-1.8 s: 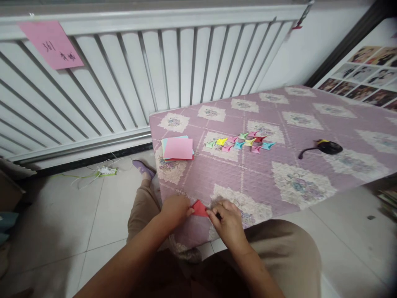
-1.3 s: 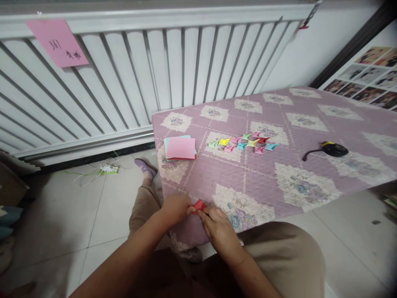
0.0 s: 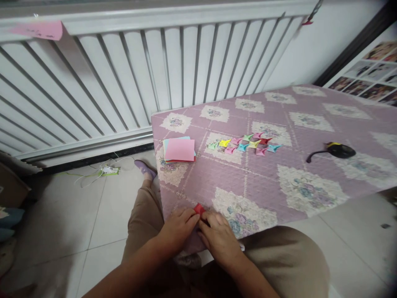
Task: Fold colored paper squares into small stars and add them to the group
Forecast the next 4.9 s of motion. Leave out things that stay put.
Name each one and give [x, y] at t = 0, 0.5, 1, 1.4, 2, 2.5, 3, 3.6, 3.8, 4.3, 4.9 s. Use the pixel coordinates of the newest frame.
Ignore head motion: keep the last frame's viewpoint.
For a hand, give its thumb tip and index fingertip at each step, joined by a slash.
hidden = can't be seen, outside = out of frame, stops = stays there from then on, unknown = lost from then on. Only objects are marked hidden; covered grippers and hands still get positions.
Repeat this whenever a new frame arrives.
left hand: [194, 225]/[201, 217] [194, 226]/[202, 213] [194, 225]/[201, 212] [194, 223]/[202, 209] [186, 220]/[201, 206] [197, 249]/[200, 221] [197, 256]/[200, 221] [195, 259]/[195, 219] [192, 249]/[189, 216] [191, 218]/[193, 216] [193, 217]/[194, 208]
right hand: [202, 230]/[196, 222] [205, 230]/[197, 220] [207, 229]/[197, 219] [206, 229]/[197, 219] [205, 228]/[197, 219] [205, 228]/[197, 219] [212, 231]/[206, 221] [202, 219]/[197, 216] [201, 220]/[197, 215] [202, 217]/[198, 218] [199, 214]/[198, 219]

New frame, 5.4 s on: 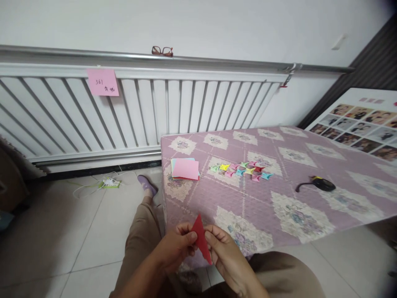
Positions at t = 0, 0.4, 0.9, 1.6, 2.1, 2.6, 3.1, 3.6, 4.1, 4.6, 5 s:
red folded paper: [201, 238] [198, 246] [198, 246] [202, 249] [201, 252] [207, 258] [219, 279] [213, 266] [210, 263] [209, 260] [207, 254]
left hand: [198, 234]/[195, 238] [193, 243]/[194, 243] [192, 244]/[190, 244] [198, 244]/[193, 246] [198, 244]/[201, 246] [207, 266]/[213, 252] [219, 276]/[211, 269] [208, 264]/[200, 252] [203, 259]/[198, 250] [203, 255]/[198, 247] [204, 256]/[200, 253]
right hand: [204, 231]/[201, 235] [202, 242]/[200, 242] [198, 237]/[203, 241] [207, 243]/[202, 250] [207, 255]/[202, 257] [208, 260]/[208, 264] [216, 265]/[220, 275] [220, 263]/[214, 267] [215, 260]/[209, 266] [212, 266]/[207, 267] [213, 257]/[209, 262]

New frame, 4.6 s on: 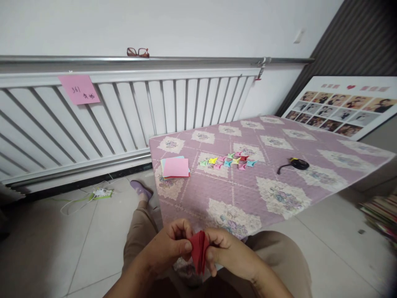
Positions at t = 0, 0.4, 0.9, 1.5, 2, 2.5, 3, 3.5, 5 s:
red folded paper: [199, 249] [197, 244] [198, 242] [194, 231] [191, 226] [194, 235] [195, 229] [194, 228] [193, 239]
left hand: [193, 245]/[190, 239] [194, 246]/[191, 244] [192, 250]/[194, 254] [197, 240]/[193, 236] [196, 234]/[197, 231] [198, 241]/[198, 239] [195, 237]/[192, 245] [195, 237]/[192, 244] [191, 232]/[190, 234]
right hand: [201, 254]/[198, 256] [202, 245]/[201, 251] [201, 248]/[206, 254] [200, 238]/[203, 243] [197, 231]/[200, 228] [195, 222]/[196, 228] [198, 217]/[198, 226] [197, 217]/[197, 224] [198, 230]/[198, 241]

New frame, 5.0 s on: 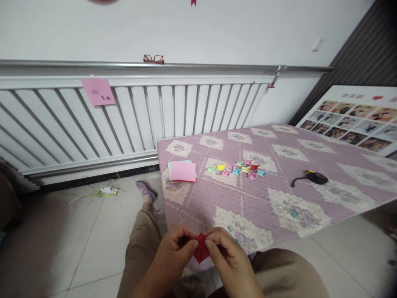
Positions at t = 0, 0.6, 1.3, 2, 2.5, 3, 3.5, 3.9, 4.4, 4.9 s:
red folded paper: [201, 248] [203, 252] [205, 235] [211, 230] [212, 233] [212, 233] [210, 230] stops
left hand: [199, 241]/[198, 243] [200, 244]/[201, 242] [202, 241]/[199, 249] [205, 222]/[204, 228] [211, 221]/[209, 225] [209, 224]/[208, 227] [209, 237]/[208, 233] [206, 233]/[206, 234] [203, 230]/[203, 234] [204, 226]/[202, 230]
right hand: [206, 239]/[205, 251] [204, 238]/[206, 246] [213, 225]/[213, 237] [217, 236]/[220, 248] [220, 232]/[210, 229] [219, 236]/[213, 232] [217, 234]/[213, 232] [218, 233]/[214, 233] [219, 233]/[218, 235] [217, 227]/[219, 231]

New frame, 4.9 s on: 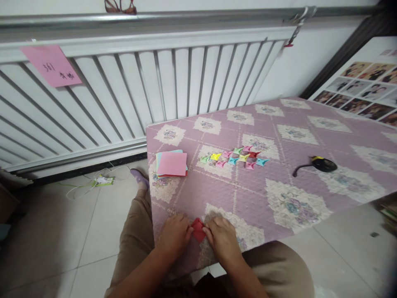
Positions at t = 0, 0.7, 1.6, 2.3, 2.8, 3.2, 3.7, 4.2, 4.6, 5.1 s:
left hand: [190, 226]/[189, 230] [191, 224]/[188, 227] [194, 236]/[198, 231] [188, 234]/[193, 231] [192, 230]/[192, 228] [194, 230]/[192, 228] [192, 223]/[192, 226] stops
right hand: [205, 227]/[207, 230] [205, 222]/[209, 229] [205, 240]/[197, 229] [205, 245]/[197, 230] unknown

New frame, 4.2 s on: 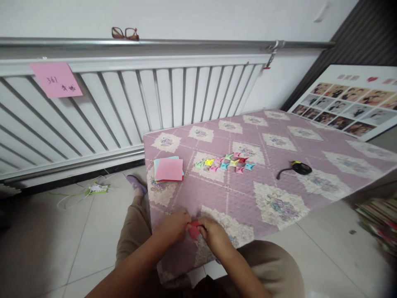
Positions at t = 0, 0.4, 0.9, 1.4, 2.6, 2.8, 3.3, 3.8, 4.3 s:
left hand: [189, 226]/[188, 227] [188, 224]/[188, 227] [187, 224]/[188, 227] [188, 230]/[186, 230] [189, 235]/[190, 231] [189, 236]/[192, 230] [189, 238]/[192, 230] [184, 233]/[189, 225] [186, 241]/[193, 229]
right hand: [202, 227]/[198, 230] [202, 226]/[199, 229] [201, 229]/[199, 233] [201, 232]/[198, 234] [202, 236]/[197, 229] [203, 235]/[197, 228] [199, 239]/[192, 229] stops

